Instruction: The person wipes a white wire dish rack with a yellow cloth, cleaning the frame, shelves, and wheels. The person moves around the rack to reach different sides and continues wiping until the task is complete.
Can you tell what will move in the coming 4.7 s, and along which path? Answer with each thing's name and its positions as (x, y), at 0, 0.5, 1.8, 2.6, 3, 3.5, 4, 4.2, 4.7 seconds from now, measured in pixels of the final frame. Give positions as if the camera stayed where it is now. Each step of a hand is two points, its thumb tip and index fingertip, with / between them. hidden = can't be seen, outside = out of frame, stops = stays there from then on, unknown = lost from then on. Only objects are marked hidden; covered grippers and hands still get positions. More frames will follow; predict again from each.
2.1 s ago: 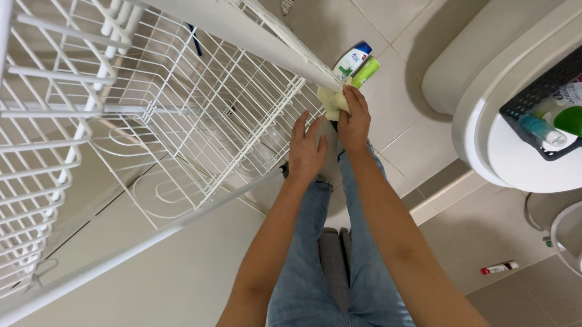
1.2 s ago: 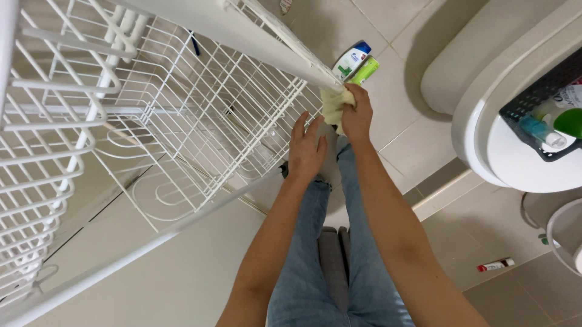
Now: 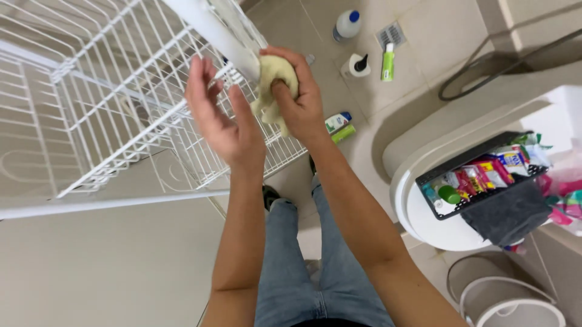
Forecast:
white wire rack: (155, 100) (64, 122) (97, 236) (62, 178) (8, 151) outside (16, 122) (49, 104) (54, 81)
yellow cloth: (273, 86) (236, 107) (184, 101) (120, 43) (53, 43) (56, 65) (68, 59) (108, 56) (117, 83)
left hand: (234, 86)/(197, 61) (189, 61)/(171, 47) (103, 313)/(121, 276) (17, 292)/(69, 261) outside/(28, 230) outside outside (23, 188)/outside (100, 173)/(34, 173)
right hand: (279, 88)/(270, 52) (238, 116)/(221, 87) (146, 41)/outside outside outside outside outside (93, 45)/(104, 11) (139, 112)/(119, 114)

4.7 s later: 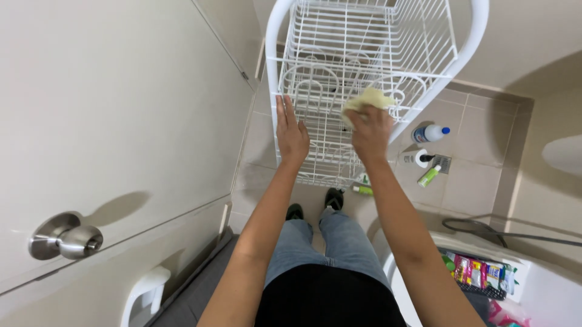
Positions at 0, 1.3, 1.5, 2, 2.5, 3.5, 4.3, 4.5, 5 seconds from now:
white wire rack: (350, 77) (354, 59) (354, 61) (352, 60) (355, 63) (356, 59) (359, 51) (360, 55) (367, 58)
yellow cloth: (368, 103) (331, 85) (305, 95) (355, 99) (348, 116) (357, 119) (358, 111) (406, 114) (333, 76)
left hand: (298, 121)/(287, 96) (309, 136)/(290, 99) (306, 140)/(289, 102) (306, 116)/(295, 87) (309, 116)/(302, 85) (313, 116)/(307, 87) (310, 116)/(308, 88) (311, 118)/(309, 90) (313, 123)/(309, 95)
right hand: (358, 121)/(348, 111) (321, 84)/(330, 73) (299, 100)/(296, 90) (359, 97)/(379, 85) (364, 117)/(363, 101) (377, 118)/(382, 106) (363, 118)/(358, 111) (410, 117)/(422, 115) (317, 90)/(324, 69)

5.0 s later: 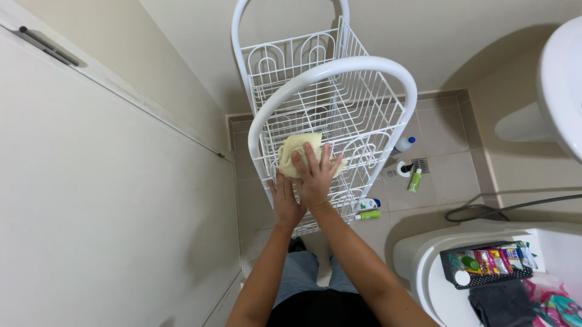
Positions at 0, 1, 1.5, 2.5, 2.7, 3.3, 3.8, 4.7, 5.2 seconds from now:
white wire rack: (320, 120) (326, 124) (321, 126) (324, 126) (321, 127) (325, 128) (337, 119) (339, 124) (330, 135)
yellow cloth: (300, 153) (342, 166) (351, 166) (317, 173) (301, 167) (287, 178) (282, 173) (288, 183) (352, 161)
left hand: (301, 190)/(287, 171) (304, 194)/(295, 174) (308, 191)/(291, 173) (305, 195)/(288, 177) (285, 194)/(264, 181) (277, 199)/(265, 181) (271, 192)/(271, 178) (269, 199)/(265, 185) (286, 200)/(280, 186)
right hand: (293, 168)/(291, 152) (339, 178)/(337, 166) (344, 174)/(349, 163) (317, 178)/(326, 172) (297, 175)/(304, 164) (296, 180)/(289, 171) (279, 183)/(279, 183) (291, 193)/(290, 194) (364, 155)/(363, 153)

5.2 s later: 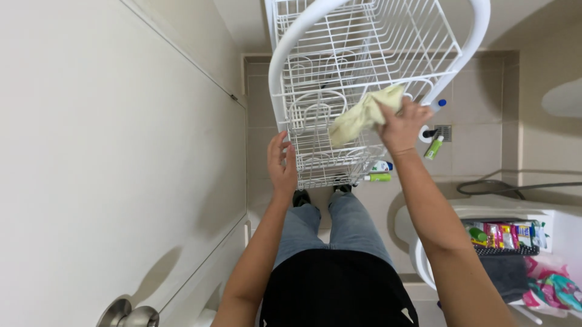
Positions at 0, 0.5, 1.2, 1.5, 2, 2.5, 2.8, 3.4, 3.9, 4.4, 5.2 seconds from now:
white wire rack: (346, 77) (375, 90) (410, 93) (432, 96) (431, 116) (422, 120) (422, 122) (434, 112) (449, 96) (463, 73) (450, 75)
yellow cloth: (366, 114) (379, 139) (439, 127) (448, 109) (439, 119) (437, 116) (435, 118) (441, 108) (432, 88) (475, 63) (430, 107)
left hand: (291, 146)/(286, 131) (338, 150)/(335, 129) (352, 161)/(344, 132) (352, 163)/(343, 134) (351, 165)/(341, 137) (348, 171)/(331, 143) (353, 168)/(333, 142) (352, 164)/(330, 139) (399, 131)/(396, 101) (393, 133)/(391, 100) (394, 135)/(388, 103)
right hand: (379, 109)/(379, 106) (385, 142)/(393, 130) (444, 127)/(452, 111) (449, 110)/(468, 90) (445, 114)/(461, 95) (447, 111)/(459, 87) (451, 108)/(453, 89) (462, 98)/(461, 79) (458, 77)/(457, 56) (498, 49)/(499, 42) (423, 106)/(449, 86)

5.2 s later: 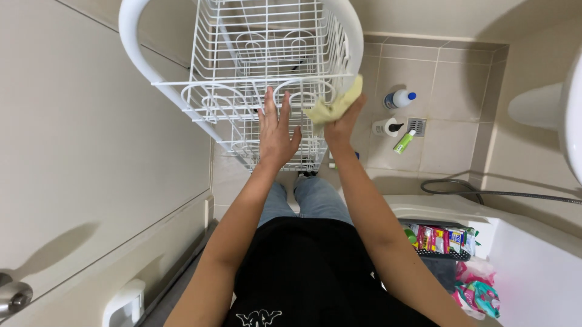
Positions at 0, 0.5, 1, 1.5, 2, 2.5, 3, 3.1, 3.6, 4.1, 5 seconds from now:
white wire rack: (264, 77) (259, 123) (259, 123) (259, 123) (259, 123) (259, 123) (259, 123) (259, 123) (290, 84) (299, 90) (325, 94)
yellow cloth: (335, 104) (329, 91) (338, 96) (361, 108) (301, 106) (297, 122) (289, 116) (290, 117) (294, 119) (288, 109) (302, 139)
left hand: (297, 127)/(286, 93) (283, 168)/(284, 145) (264, 183)/(263, 166) (260, 182)/(261, 167) (258, 183)/(259, 169) (254, 184)/(256, 172) (262, 141)/(241, 119) (261, 125)/(239, 103) (255, 109)/(246, 92) (257, 107)/(247, 93) (264, 111)/(256, 97)
right hand: (327, 102)/(355, 86) (315, 99)/(337, 79) (330, 101)/(341, 85) (370, 103)/(397, 99) (285, 104)/(309, 91) (302, 133)/(314, 115) (294, 116)/(301, 109) (297, 115)/(303, 109) (301, 116)/(310, 112) (285, 106)/(296, 105) (287, 156)/(297, 150)

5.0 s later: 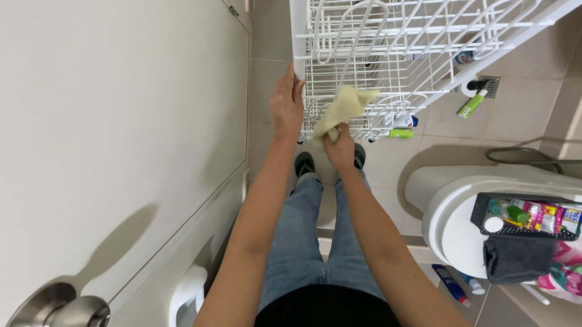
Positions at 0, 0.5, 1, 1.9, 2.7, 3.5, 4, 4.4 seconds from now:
white wire rack: (387, 50) (391, 48) (382, 51) (367, 60) (380, 64) (371, 70) (370, 73) (367, 81)
yellow cloth: (342, 111) (313, 109) (420, 106) (356, 122) (336, 125) (420, 104) (376, 110) (374, 103)
left hand: (303, 80)/(293, 62) (298, 97)/(297, 89) (306, 107)/(291, 90) (336, 132)/(328, 106) (330, 133)/(331, 104) (325, 134)/(323, 103) (312, 139)/(305, 113) (313, 125)/(302, 100)
right hand: (325, 133)/(336, 125) (314, 108)/(327, 98) (432, 103)/(458, 99) (362, 122)/(374, 115) (336, 116)/(344, 124) (412, 93)/(431, 96) (368, 112)/(374, 107) (367, 110)/(376, 100)

